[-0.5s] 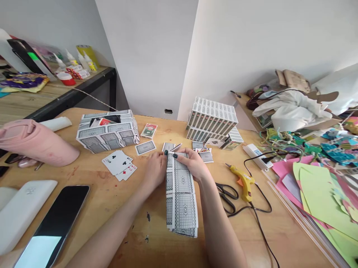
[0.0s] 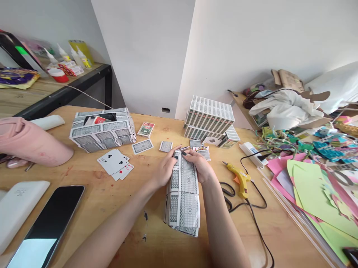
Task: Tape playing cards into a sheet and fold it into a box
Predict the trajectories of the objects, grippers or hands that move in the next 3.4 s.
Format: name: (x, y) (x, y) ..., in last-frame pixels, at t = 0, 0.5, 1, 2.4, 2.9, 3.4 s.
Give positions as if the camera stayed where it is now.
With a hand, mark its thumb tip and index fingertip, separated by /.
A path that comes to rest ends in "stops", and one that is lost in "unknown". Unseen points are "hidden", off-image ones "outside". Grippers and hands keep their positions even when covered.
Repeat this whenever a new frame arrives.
folded box of taped playing cards: (182, 192) (183, 192) (182, 193) (188, 189) (189, 187) (181, 175)
left hand: (176, 158)/(182, 147) (179, 153)/(186, 147) (179, 152)/(186, 148) (183, 172)/(177, 151) (184, 168)/(181, 151) (168, 184)/(169, 163)
right hand: (182, 154)/(184, 155) (183, 153)/(186, 154) (182, 152)/(185, 154) (188, 167)/(189, 166) (191, 190)/(190, 175) (183, 179)/(182, 166)

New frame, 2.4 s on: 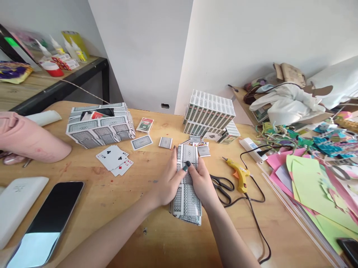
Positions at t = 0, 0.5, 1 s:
folded box of taped playing cards: (187, 184) (188, 182) (180, 170)
left hand: (182, 167)/(176, 147) (183, 163)/(180, 147) (168, 179)/(169, 158)
right hand: (187, 162)/(188, 161) (191, 185)/(189, 170) (182, 175)/(182, 162)

